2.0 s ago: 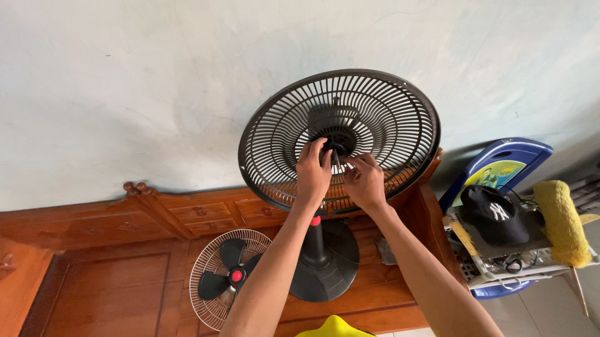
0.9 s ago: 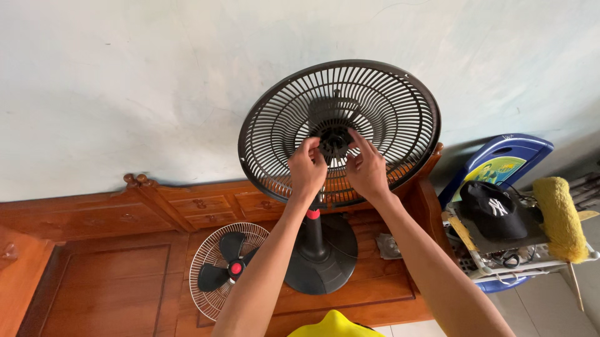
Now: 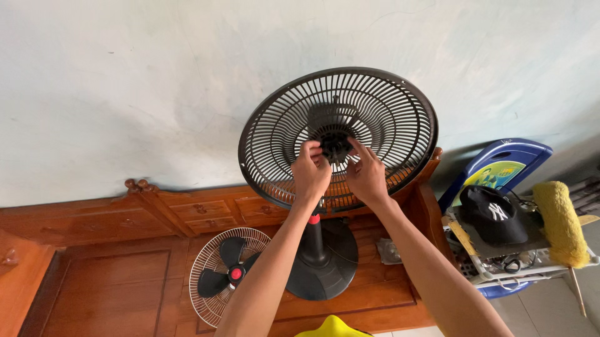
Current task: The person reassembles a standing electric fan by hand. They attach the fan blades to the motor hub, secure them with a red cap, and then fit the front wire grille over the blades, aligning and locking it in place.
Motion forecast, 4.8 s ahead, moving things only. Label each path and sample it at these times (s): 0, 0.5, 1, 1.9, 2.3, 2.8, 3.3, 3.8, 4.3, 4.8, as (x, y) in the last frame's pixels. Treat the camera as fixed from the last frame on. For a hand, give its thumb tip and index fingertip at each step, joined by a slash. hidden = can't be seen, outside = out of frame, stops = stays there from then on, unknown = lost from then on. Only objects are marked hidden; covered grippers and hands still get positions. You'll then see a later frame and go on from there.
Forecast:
left hand: (322, 156)/(317, 144) (324, 157)/(320, 153) (324, 161)/(321, 152) (314, 147)/(321, 150) (316, 153)/(326, 157) (312, 148)/(319, 153) (318, 144)/(319, 153) (325, 149)/(330, 154) (324, 147)/(319, 156) (319, 143)/(319, 153)
right hand: (353, 164)/(351, 138) (354, 165)/(349, 146) (358, 163)/(353, 138) (350, 169)/(345, 145) (349, 159)/(336, 138) (348, 165)/(342, 142) stops

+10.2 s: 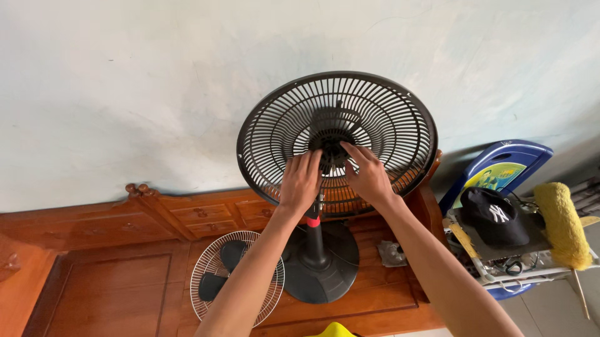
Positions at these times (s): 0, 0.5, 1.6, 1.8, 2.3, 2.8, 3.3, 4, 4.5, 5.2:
left hand: (316, 169)/(317, 150) (325, 157)/(329, 141) (325, 158)/(333, 150) (319, 154)/(331, 146) (264, 120)/(263, 117) (263, 124)/(262, 115) (262, 119)/(262, 115) (266, 128)/(265, 125) (265, 129)/(265, 129) (261, 131)/(261, 133)
right hand: (349, 165)/(344, 142) (346, 162)/(341, 143) (339, 167)/(342, 145) (343, 170)/(341, 145) (324, 157)/(344, 147) (397, 126)/(408, 118) (392, 146)/(402, 135) (332, 147)/(344, 150) (333, 146)/(347, 144) (331, 146)/(342, 150)

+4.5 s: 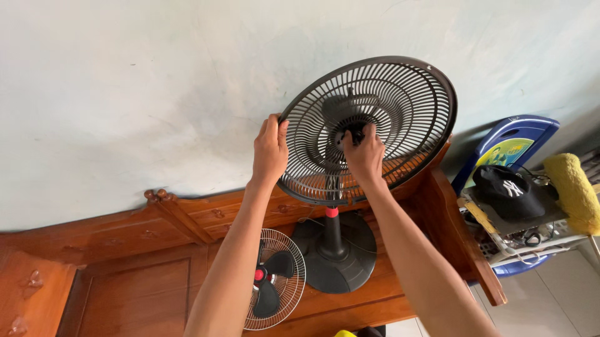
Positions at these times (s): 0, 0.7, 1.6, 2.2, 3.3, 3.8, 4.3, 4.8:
black fan head with rear grille: (364, 129) (360, 131) (355, 132) (364, 129) (370, 121) (371, 127) (378, 129) (381, 130)
left hand: (286, 121)/(284, 122) (281, 124)/(280, 126) (273, 127)/(265, 89) (299, 103)/(294, 108) (344, 163)/(351, 129) (348, 166)/(353, 134) (341, 164)/(345, 131) (333, 163)/(330, 145)
right hand: (349, 133)/(362, 130) (347, 134)/(358, 137) (375, 108)/(372, 99) (446, 91)/(442, 78) (379, 138)/(371, 129) (383, 147)/(373, 131) (377, 143)/(365, 128) (347, 138)/(365, 132)

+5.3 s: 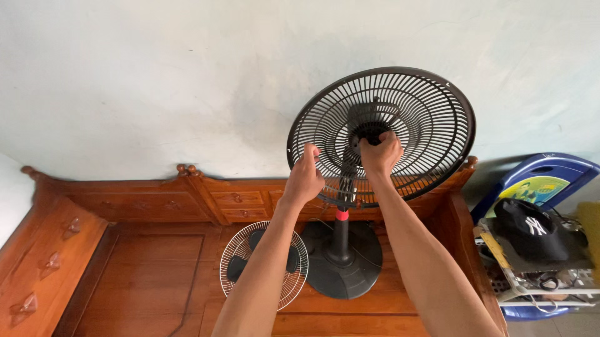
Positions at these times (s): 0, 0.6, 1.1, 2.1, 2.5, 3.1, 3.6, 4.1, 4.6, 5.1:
black plastic locking nut: (373, 138) (360, 152) stops
black four-blade fan propeller: (262, 259) (262, 259) (262, 259) (302, 205) (269, 238) (272, 243) (271, 250) (274, 244) (284, 249) (340, 237)
small red blade cap: (259, 258) (259, 258) (259, 258) (314, 195) (287, 223) (290, 225) (290, 232) (319, 213) hidden hidden
left hand: (316, 172)/(316, 154) (311, 166)/(315, 153) (262, 175)/(265, 172) (265, 203)/(267, 199) (265, 223)/(250, 200) (265, 230)/(251, 247) (267, 239)/(256, 251) (268, 240)/(258, 251) (288, 243)/(271, 241) (337, 213)/(337, 193)
right hand: (365, 141)/(379, 140) (368, 141)/(379, 133) (314, 175)/(316, 166) (294, 217)/(311, 190) (277, 257)/(267, 217) (273, 263)/(266, 231) (268, 257)/(266, 240) (313, 219)/(312, 222) (277, 272)/(288, 226) (333, 242)/(359, 219)

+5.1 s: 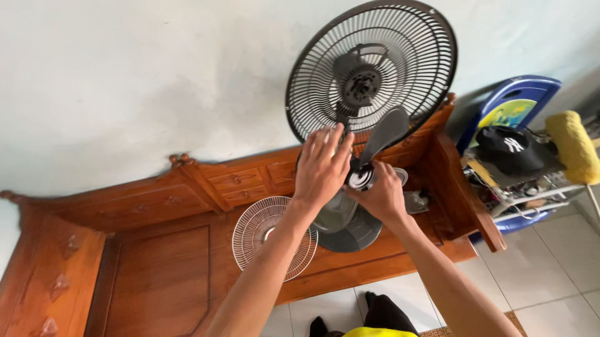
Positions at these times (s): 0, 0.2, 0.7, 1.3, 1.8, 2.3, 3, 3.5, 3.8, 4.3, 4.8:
black four-blade fan propeller: (359, 175) (385, 144) (381, 107) (375, 102) (374, 101) (373, 105) (370, 99) stops
left hand: (350, 155)/(347, 134) (338, 124)/(329, 106) (294, 93)/(278, 75) (296, 94)/(291, 87) (362, 102)/(365, 96) (372, 109)/(354, 120) (371, 104)/(365, 119) stops
right hand: (348, 187)/(368, 159) (369, 152)/(397, 135) (363, 123)/(391, 100) (357, 112)/(386, 101) (363, 115)/(386, 96) (376, 116)/(385, 106) (385, 109)/(386, 101) (383, 106)/(386, 101) (381, 115)/(377, 114) (390, 94)/(394, 78) (387, 103)/(388, 92)

